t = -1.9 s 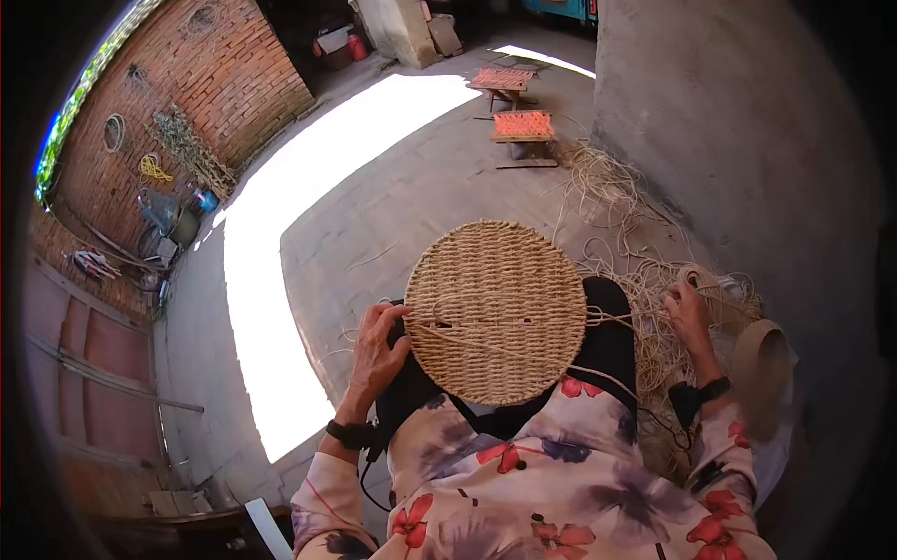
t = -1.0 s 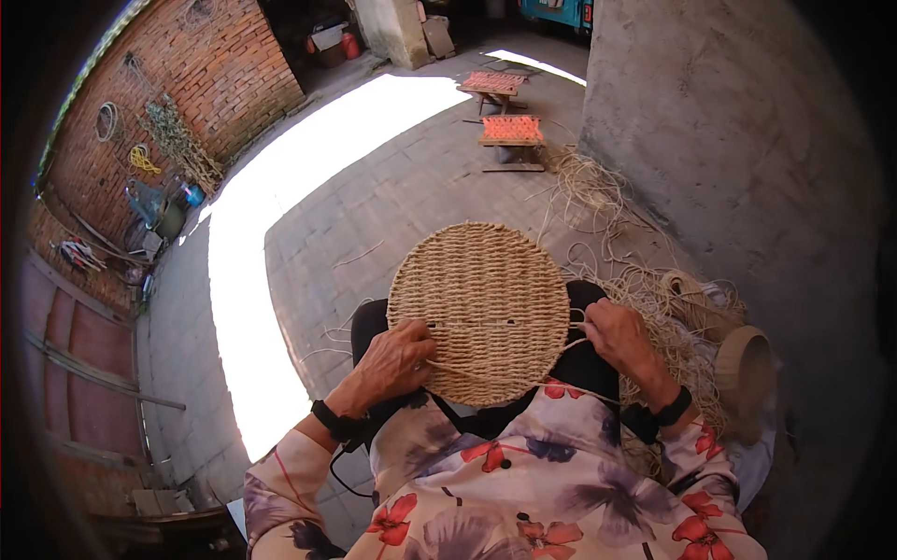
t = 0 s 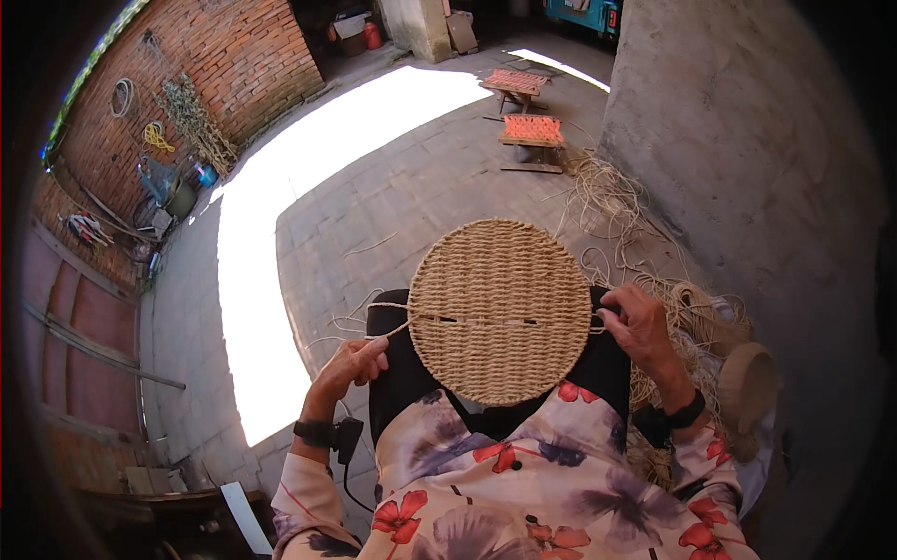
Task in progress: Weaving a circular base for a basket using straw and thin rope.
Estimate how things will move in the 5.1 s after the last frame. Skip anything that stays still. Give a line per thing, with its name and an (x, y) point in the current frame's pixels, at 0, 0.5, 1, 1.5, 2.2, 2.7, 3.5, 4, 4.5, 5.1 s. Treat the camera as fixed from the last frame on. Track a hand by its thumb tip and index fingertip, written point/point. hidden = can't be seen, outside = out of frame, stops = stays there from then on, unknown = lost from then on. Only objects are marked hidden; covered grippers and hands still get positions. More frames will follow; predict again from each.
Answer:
thin straw rope strand: (394, 330) (390, 355) (494, 324) (483, 329) (482, 354) (518, 370) (614, 349) (592, 349) (598, 342) (605, 332)
left hand: (376, 331)/(379, 365) (463, 369)/(462, 375) (489, 330)/(491, 317) (521, 390)/(521, 383) (535, 447)/(537, 442) (537, 410)/(525, 427) (438, 343)/(437, 338) (490, 340)/(497, 328) (474, 331)/(472, 325) (473, 331)/(472, 322)
right hand: (605, 311)/(611, 301) (488, 324)/(486, 316) (514, 332)/(513, 326) (495, 331)/(509, 327) (496, 383)/(512, 384) (565, 384)/(556, 395) (691, 366)/(692, 380) (605, 339)/(605, 330) (614, 339)/(619, 343) (672, 329)/(670, 306)

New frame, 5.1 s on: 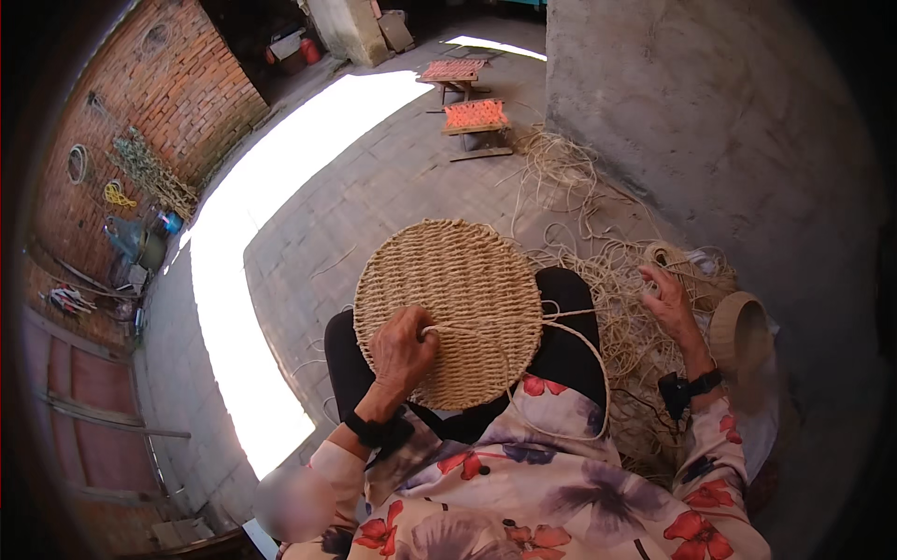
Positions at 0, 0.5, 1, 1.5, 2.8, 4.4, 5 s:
thin straw rope strand: (568, 314) (570, 313) (570, 319) (458, 339) (427, 327) (583, 300) (587, 312)
left hand: (429, 334)/(426, 325) (431, 332)/(426, 329) (427, 333)/(421, 327) (435, 328)/(428, 324) (438, 330)/(431, 323) (423, 331)/(422, 327) (352, 331)/(352, 327)
right hand: (647, 295)/(642, 272) (600, 313)/(605, 316) (694, 295)/(697, 289) (523, 323)/(524, 321) (516, 314)/(520, 311) (627, 301)/(621, 304) (683, 312)/(686, 319)

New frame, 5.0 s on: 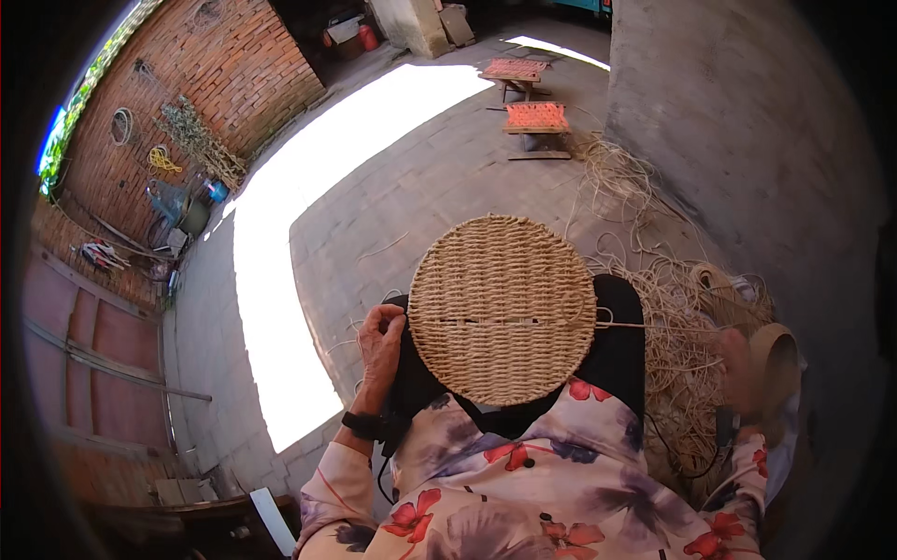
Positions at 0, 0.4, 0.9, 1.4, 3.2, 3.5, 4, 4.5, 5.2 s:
thin straw rope strand: (628, 325) (618, 328) (607, 327) (621, 325) (549, 195) (541, 183) (542, 184) (542, 178) (541, 175)
left hand: (400, 316)/(400, 313) (406, 311)/(408, 310) (406, 311)/(405, 309) (447, 257)/(444, 246) (510, 215)/(509, 215) (507, 210)/(507, 222) (509, 210)/(512, 226) stops
right hand: (719, 335)/(722, 343) (650, 327)/(643, 302) (620, 329)/(625, 334) (605, 361)/(602, 366) (544, 233)/(543, 235) (548, 239)/(547, 230) (531, 306)/(519, 312) (533, 336)/(520, 335) (544, 314)/(535, 296)

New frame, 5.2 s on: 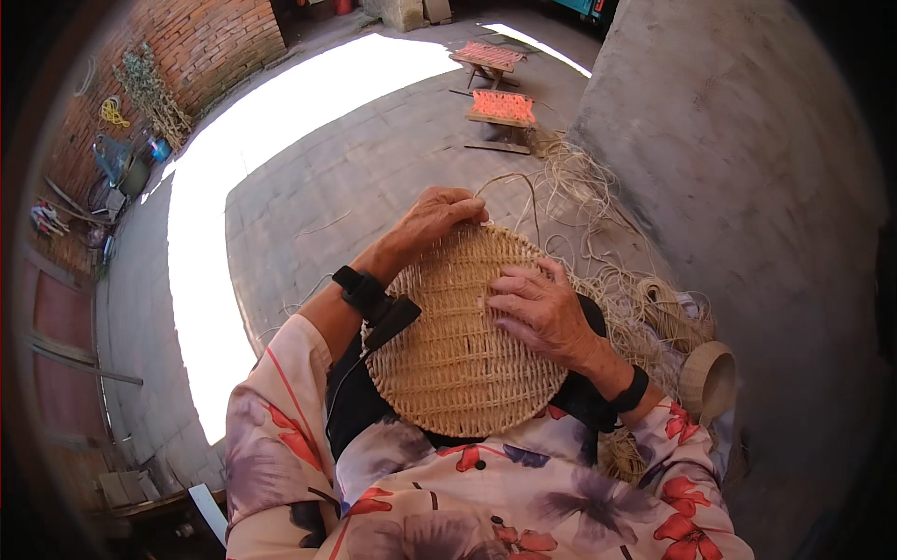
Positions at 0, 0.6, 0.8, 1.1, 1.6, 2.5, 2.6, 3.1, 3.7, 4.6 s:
round woven basket base: (467, 329) (467, 331) (470, 331) (471, 330) (467, 328) (469, 331) (471, 330) (470, 330) (468, 330) (532, 267)
left hand: (482, 204)/(483, 223) (478, 200)/(479, 218) (481, 201)/(479, 217) (481, 199)/(479, 216) (481, 202)/(481, 219) (482, 203)/(482, 222) (482, 204)/(482, 222) (479, 203)/(481, 219) (477, 200)/(478, 218) (513, 266)/(508, 266)
right hand: (507, 325)/(501, 307) (511, 385)/(512, 378) (501, 387)/(500, 381) (513, 418)/(506, 408) (515, 322)/(506, 299) (496, 351)/(488, 308) (496, 355)/(488, 313) (516, 362)/(508, 318) (520, 345)/(509, 304) (611, 295)/(600, 275)

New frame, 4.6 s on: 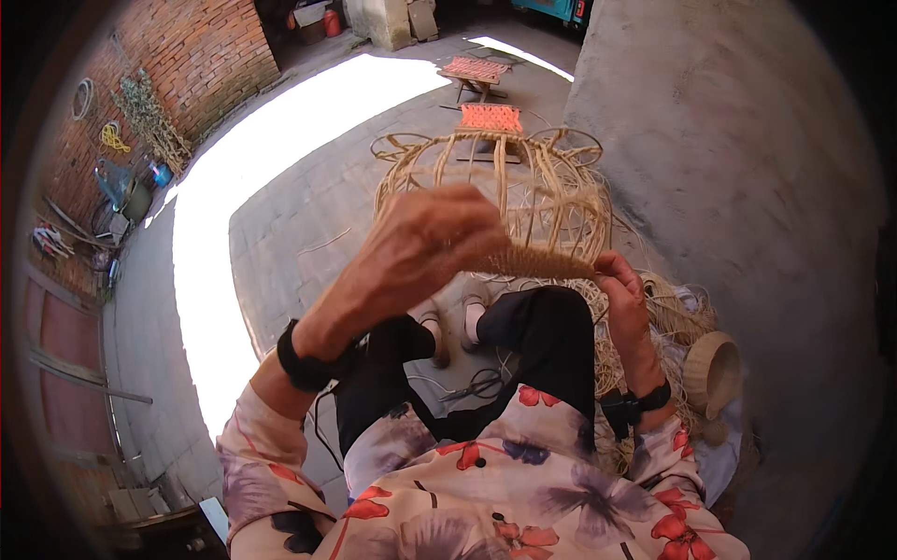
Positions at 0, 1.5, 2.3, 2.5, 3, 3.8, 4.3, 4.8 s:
round woven basket base: (512, 258) (495, 275) (458, 345) (460, 342) (468, 351) (457, 347) (455, 335) (455, 335)
thin straw rope strand: hidden (523, 112) (514, 193) (514, 193) (579, 277) (616, 334) (605, 352) (567, 335)
left hand: (488, 252)/(485, 254) (505, 174)/(519, 198) (402, 238)/(401, 242) (431, 240)/(409, 250) (503, 257)/(472, 257) (532, 299)/(512, 285) (608, 314)/(611, 287) (408, 298)/(405, 312)
right hand: (593, 280)/(581, 263) (573, 310)/(571, 297) (559, 339)/(557, 345) (558, 353)/(554, 360) (558, 403)/(547, 391) (736, 315)/(730, 313) (652, 333)/(643, 326) (681, 346)/(683, 346)

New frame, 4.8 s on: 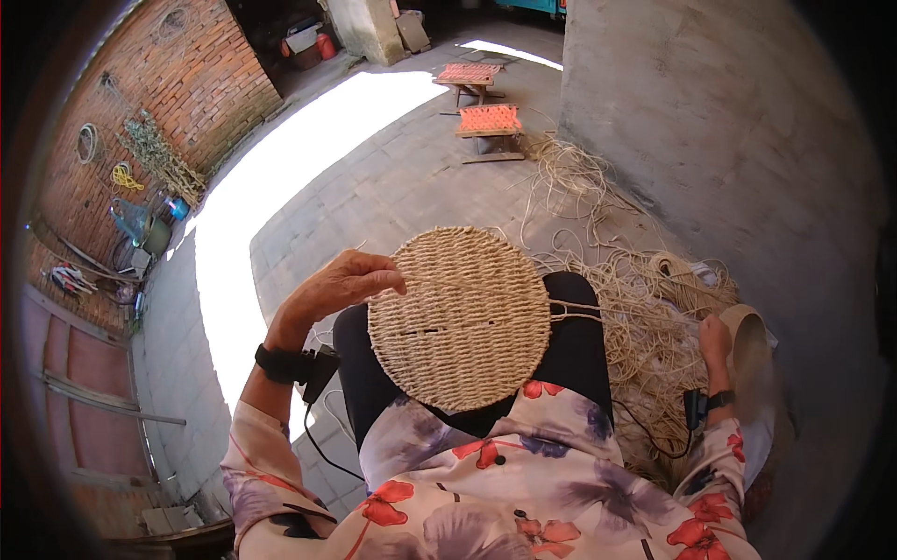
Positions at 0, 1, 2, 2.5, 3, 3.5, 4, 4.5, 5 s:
thin straw rope strand: (577, 315) (539, 367) (553, 310) (551, 310) (535, 316) (528, 315) (533, 316) (518, 314) (510, 312)
left hand: (409, 280)/(410, 296) (512, 371)/(509, 378) (507, 339)/(517, 327) (505, 340)/(515, 328) stops
right hand: (699, 319)/(702, 319) (558, 373)/(554, 357) (545, 322)/(549, 319) (541, 321)/(544, 318) (532, 321)/(540, 318) (527, 320)/(533, 315) (536, 322)/(542, 318) (531, 326)/(532, 319) (525, 318)/(525, 312)

